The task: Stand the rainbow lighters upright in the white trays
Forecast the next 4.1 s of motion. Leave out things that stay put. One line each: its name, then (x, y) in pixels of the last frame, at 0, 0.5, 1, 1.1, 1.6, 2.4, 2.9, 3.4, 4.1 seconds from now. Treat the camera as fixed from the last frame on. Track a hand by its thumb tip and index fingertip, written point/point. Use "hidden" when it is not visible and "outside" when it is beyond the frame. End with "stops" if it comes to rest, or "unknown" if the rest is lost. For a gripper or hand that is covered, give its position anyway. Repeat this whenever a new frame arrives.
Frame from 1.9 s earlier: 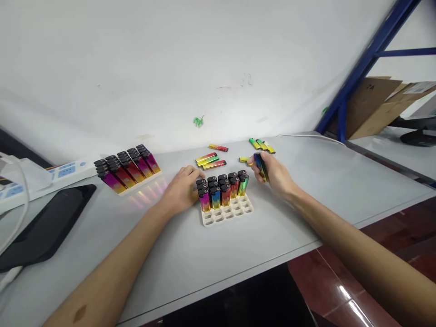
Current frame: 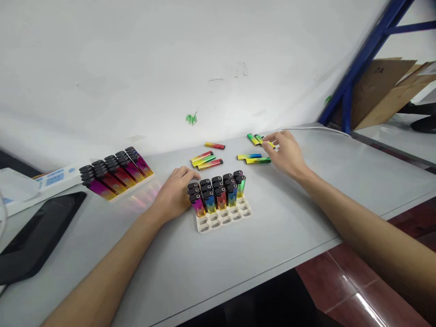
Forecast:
silver and gold lighter: (269, 144) (272, 141) (246, 155) (242, 158) (253, 160) (259, 162) (256, 163) (250, 184) (242, 191)
right hand: (264, 144)/(263, 143) (276, 144)/(280, 145) (245, 158)/(247, 162) (244, 162)/(243, 162) (248, 149)/(254, 162) (252, 148)/(263, 170) (251, 146)/(251, 166) (249, 177)/(253, 171) (255, 154)/(260, 163)

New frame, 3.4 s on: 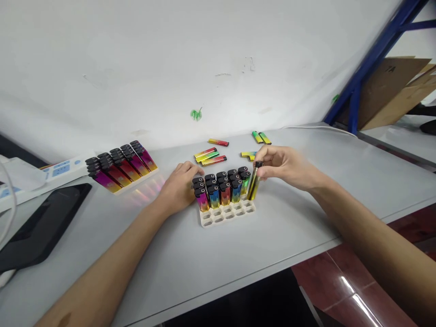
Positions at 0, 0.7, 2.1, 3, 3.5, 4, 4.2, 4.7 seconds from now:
silver and gold lighter: (254, 181) (246, 188) stops
green and gold lighter: (261, 158) (261, 158) (263, 152) (264, 156) (266, 162) (266, 161) (265, 161) (247, 186)
right hand: (255, 173)/(258, 167) (260, 151)/(264, 160) (257, 148)/(263, 157) (261, 143)/(264, 158) (262, 148)/(270, 167) (263, 147)/(268, 168) (262, 144)/(257, 164) (238, 181)/(245, 166)

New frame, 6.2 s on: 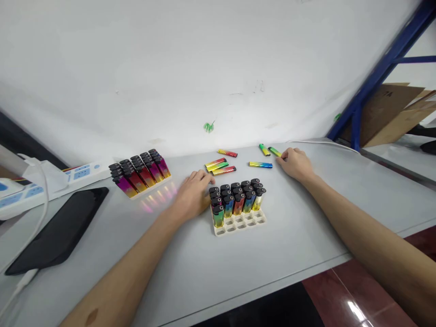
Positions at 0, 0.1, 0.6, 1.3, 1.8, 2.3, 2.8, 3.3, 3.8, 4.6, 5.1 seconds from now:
green and gold lighter: (275, 152) (279, 153) (286, 158) (283, 155) (273, 164) (269, 168) (277, 165) (270, 167) (267, 168) (235, 216) (231, 210)
right hand: (279, 158)/(282, 156) (280, 159)/(285, 155) (283, 160)/(289, 157) (279, 152)/(279, 150) (268, 156)/(268, 159) (266, 149)/(262, 170) (272, 146)/(276, 170) (266, 151)/(275, 174) (264, 152)/(262, 172) (237, 221)/(237, 212) (235, 214)/(233, 201)

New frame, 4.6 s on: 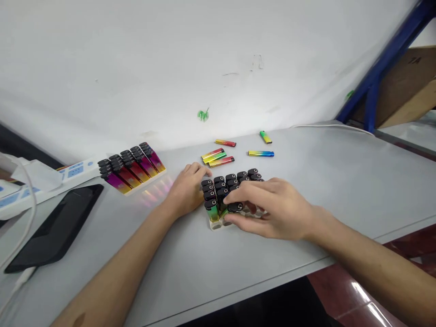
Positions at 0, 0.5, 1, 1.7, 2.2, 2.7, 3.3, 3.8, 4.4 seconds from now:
green and gold lighter: (266, 137) (266, 137) (266, 137) (266, 137) (273, 141) (274, 143) (277, 146) (274, 148) (273, 155)
right hand: (229, 217)/(230, 207) (228, 210)/(226, 195) (227, 214)/(233, 209) (260, 147)/(253, 154) (274, 144)/(277, 142) unknown

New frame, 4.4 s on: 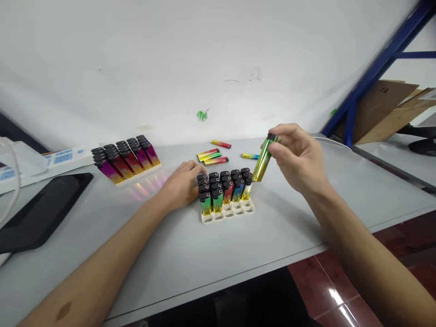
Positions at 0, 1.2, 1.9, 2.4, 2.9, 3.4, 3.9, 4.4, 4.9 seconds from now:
green and gold lighter: (264, 157) (233, 200) (229, 198) stops
green and gold lighter: (210, 157) (210, 157) (203, 161) (228, 164) (263, 160) (263, 163) (260, 164) (260, 159) (268, 162)
left hand: (198, 187)/(207, 179) (197, 175)/(206, 159) (197, 165)/(197, 164) (206, 171)/(212, 167) (200, 187)/(211, 166) (204, 187)/(214, 170) (205, 188)/(216, 171) (204, 189)/(216, 172) (202, 189)/(213, 174)
right hand: (266, 147)/(266, 137) (234, 202)/(241, 195) (255, 154)/(243, 157) (238, 160)/(239, 162) (264, 140)/(259, 160) (259, 154)/(263, 168) (256, 153)/(261, 169) (257, 148)/(252, 157) (272, 150)/(269, 155)

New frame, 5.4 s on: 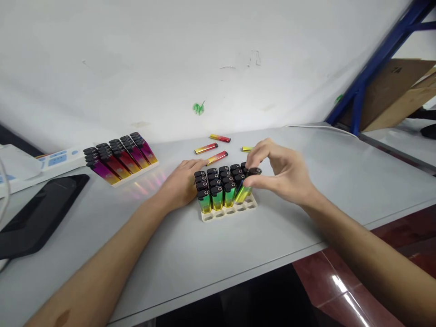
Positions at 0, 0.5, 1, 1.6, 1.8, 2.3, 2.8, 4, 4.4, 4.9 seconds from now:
blue and gold lighter: (247, 149) (247, 149) (247, 149) (254, 150) (262, 142) (261, 152) (265, 150) (266, 153) (269, 158) (254, 187)
red and gold lighter: (217, 157) (217, 157) (217, 157) (217, 157) (217, 157) (217, 157) (217, 157) (214, 162) (204, 170) (205, 166)
left hand: (200, 184)/(211, 165) (202, 186)/(211, 165) (205, 187)/(211, 166) (200, 185)/(212, 166) (202, 184)/(213, 168) (203, 185)/(213, 165) (202, 184)/(213, 166) (201, 183)/(207, 173) (195, 179)/(199, 174) (198, 177)/(205, 169)
right hand: (242, 186)/(256, 173) (234, 200)/(246, 183) (235, 204)/(245, 185) (261, 153)/(263, 151) (268, 135)/(271, 143) (256, 139)/(254, 152) (265, 133)/(256, 154) (263, 139)/(262, 159) (272, 146)/(266, 150) (257, 189)/(261, 176)

